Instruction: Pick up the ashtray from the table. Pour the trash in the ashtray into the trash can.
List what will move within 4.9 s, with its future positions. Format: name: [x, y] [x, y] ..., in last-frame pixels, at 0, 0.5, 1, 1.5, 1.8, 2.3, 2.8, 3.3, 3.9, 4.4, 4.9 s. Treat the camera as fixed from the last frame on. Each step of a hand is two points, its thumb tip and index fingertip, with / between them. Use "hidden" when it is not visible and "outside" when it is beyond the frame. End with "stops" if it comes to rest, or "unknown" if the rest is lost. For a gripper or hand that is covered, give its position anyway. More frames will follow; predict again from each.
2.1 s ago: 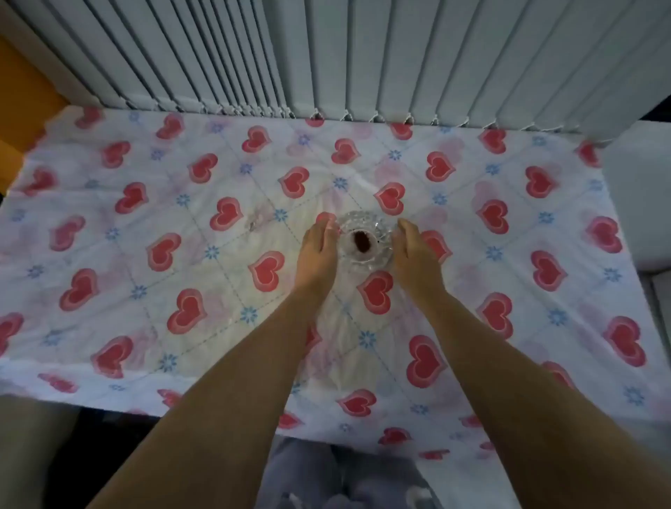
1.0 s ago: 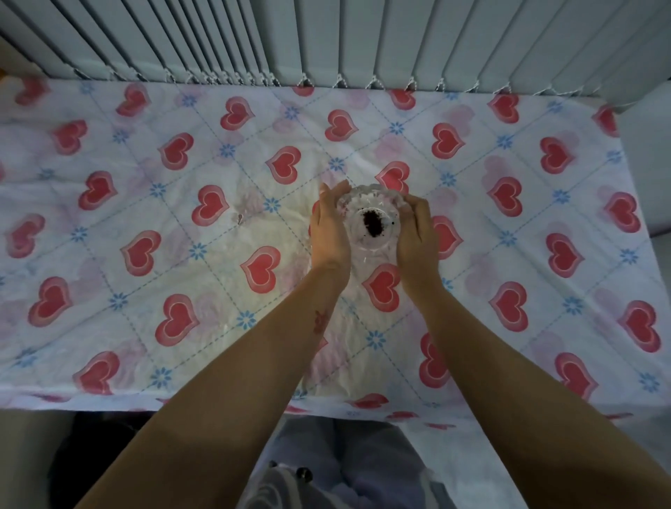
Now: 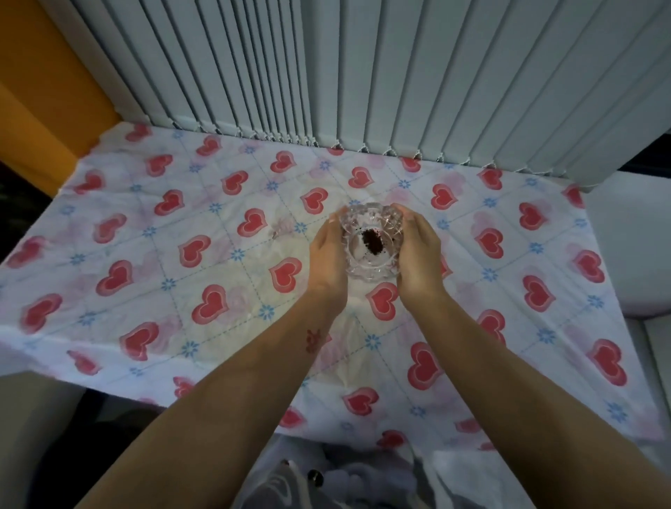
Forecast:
clear glass ashtray: [372, 240] [254, 287] outside outside outside [73, 491] [91, 474] [106, 457] [110, 453] [107, 455] [115, 452]
dark brown clump of trash: [372, 241] [254, 290] outside outside outside [75, 487] [94, 471] [107, 454] [111, 463] hidden hidden
left hand: [338, 216]/[353, 213] [203, 276]/[226, 260] outside outside outside outside outside outside outside outside outside
right hand: [405, 213]/[388, 206] [277, 256]/[256, 246] outside outside outside [66, 471]/[60, 471] [85, 458]/[77, 459] [90, 448]/[86, 442] [91, 449]/[86, 442] [94, 446]/[84, 443] [101, 445]/[91, 441]

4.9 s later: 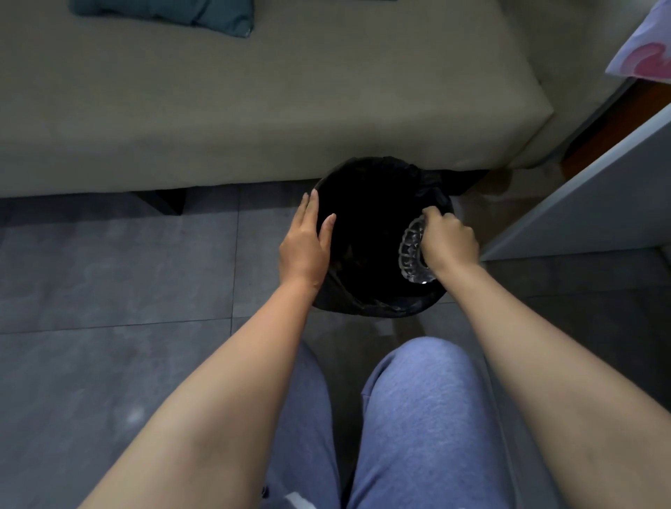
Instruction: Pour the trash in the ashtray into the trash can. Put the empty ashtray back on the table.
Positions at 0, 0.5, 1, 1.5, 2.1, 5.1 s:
clear glass ashtray: [419, 250] [407, 245] [399, 243] [383, 236] [564, 4] hidden
left hand: [329, 215]/[311, 188] [305, 233]/[285, 213] [343, 219]/[327, 194] [346, 197]/[367, 200] outside unknown
right hand: [440, 228]/[432, 209] [434, 223]/[426, 212] [435, 224]/[424, 212] [418, 216]/[405, 207] outside unknown

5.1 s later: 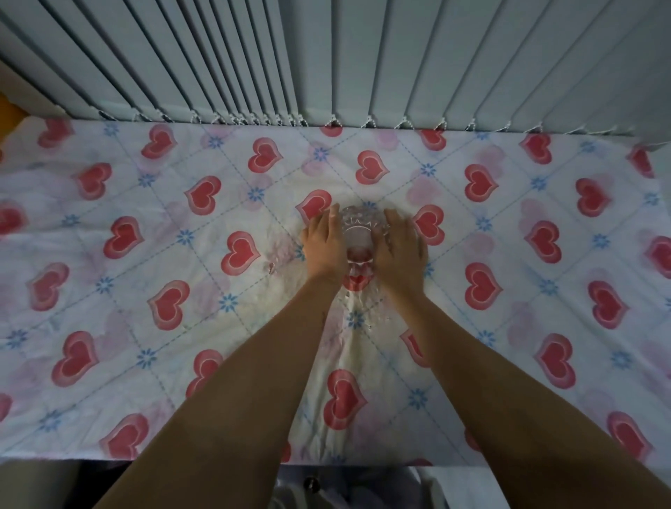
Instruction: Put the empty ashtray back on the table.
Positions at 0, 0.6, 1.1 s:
clear glass ashtray: [360, 233] [359, 240] [365, 211]
left hand: [329, 216]/[333, 203] [353, 271]/[318, 226] [355, 236]/[327, 194]
right hand: [378, 230]/[388, 209] [368, 270]/[396, 232] [371, 236]/[399, 202]

